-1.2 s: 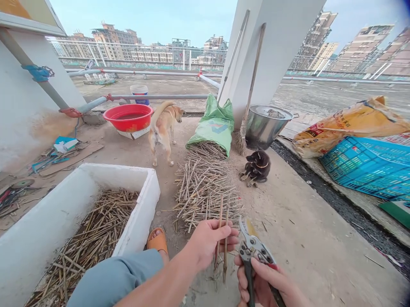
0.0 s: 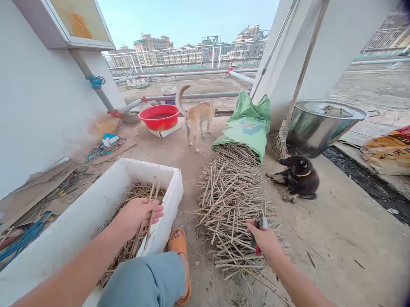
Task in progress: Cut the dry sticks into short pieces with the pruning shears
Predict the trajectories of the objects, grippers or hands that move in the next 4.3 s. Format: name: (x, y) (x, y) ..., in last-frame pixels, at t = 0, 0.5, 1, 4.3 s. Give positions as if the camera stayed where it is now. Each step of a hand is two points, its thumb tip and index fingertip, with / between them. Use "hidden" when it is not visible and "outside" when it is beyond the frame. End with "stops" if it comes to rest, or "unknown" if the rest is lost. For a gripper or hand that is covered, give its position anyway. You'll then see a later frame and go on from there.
pruning shears: (261, 225) (241, 206) (343, 249) (323, 298)
small bunch of dry sticks: (149, 213) (133, 202) hidden hidden
left hand: (161, 205)/(159, 208) (145, 197)/(146, 198) unknown
right hand: (247, 222)/(248, 225) (234, 207)/(235, 208) (315, 246)/(314, 244) (313, 300)/outside

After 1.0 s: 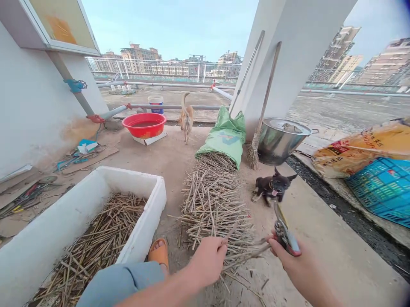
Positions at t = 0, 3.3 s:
pruning shears: (285, 235) (272, 277)
right hand: (267, 236)/(268, 235) (265, 280)/(278, 297)

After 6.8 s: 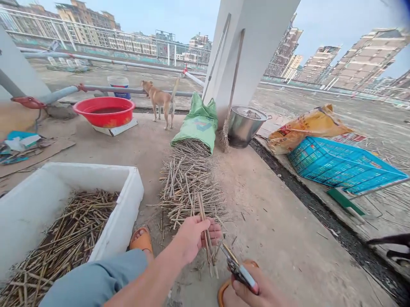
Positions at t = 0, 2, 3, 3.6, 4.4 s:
pruning shears: (238, 270) (237, 276) (251, 255) (239, 252) (237, 249)
small bunch of dry sticks: (206, 231) (204, 220) (211, 239) (217, 234) (213, 237)
left hand: (213, 220)/(215, 222) (212, 219)/(215, 220) (219, 228)/(222, 229) (224, 235)/(227, 241) (225, 239)/(221, 240)
right hand: (235, 278)/(245, 290) (226, 274)/(231, 287) (240, 254)/(234, 266) (241, 257)/(226, 263) (234, 250)/(221, 259)

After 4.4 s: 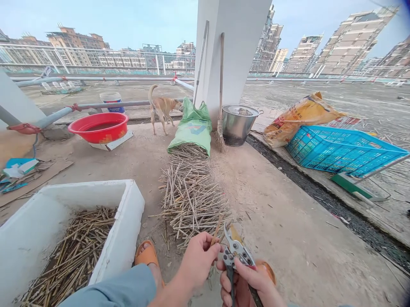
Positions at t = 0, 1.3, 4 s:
pruning shears: (236, 254) hidden (231, 274)
small bunch of dry sticks: (211, 244) (113, 217) hidden
left hand: (223, 244)/(220, 246) (118, 204)/(120, 202) (202, 218)/(204, 216)

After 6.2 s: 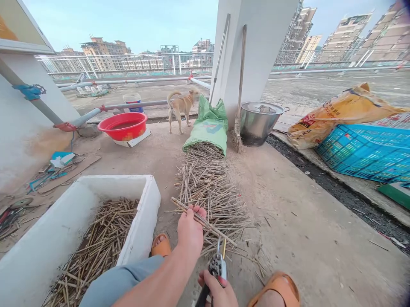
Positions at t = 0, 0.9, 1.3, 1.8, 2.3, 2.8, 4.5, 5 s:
pruning shears: hidden (235, 257) (251, 275) (254, 273) (243, 269) (262, 255) (229, 215) (252, 224)
small bunch of dry sticks: (202, 222) (206, 220) (220, 232) (214, 215) (218, 224) (224, 237) (152, 204) hidden
left hand: (192, 209)/(191, 207) (201, 208)/(202, 207) (227, 219)/(227, 221) (218, 210)/(219, 211) (227, 220)/(231, 226) (234, 225)/(234, 230) (158, 194)/(161, 193) (192, 207)/(192, 205)

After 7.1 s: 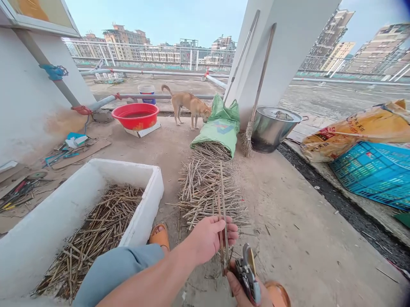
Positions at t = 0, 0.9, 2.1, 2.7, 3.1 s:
pruning shears: (247, 274) (259, 244) (223, 261) (225, 258) (226, 251)
small bunch of dry sticks: (223, 224) (227, 216) (207, 221) (203, 219) (202, 217)
left hand: (227, 220)/(231, 221) (229, 228)/(234, 230) (201, 210)/(200, 207) stops
right hand: (228, 272)/(227, 269) (251, 245)/(259, 259) (211, 260)/(209, 267) (213, 253)/(211, 263) (216, 246)/(217, 267)

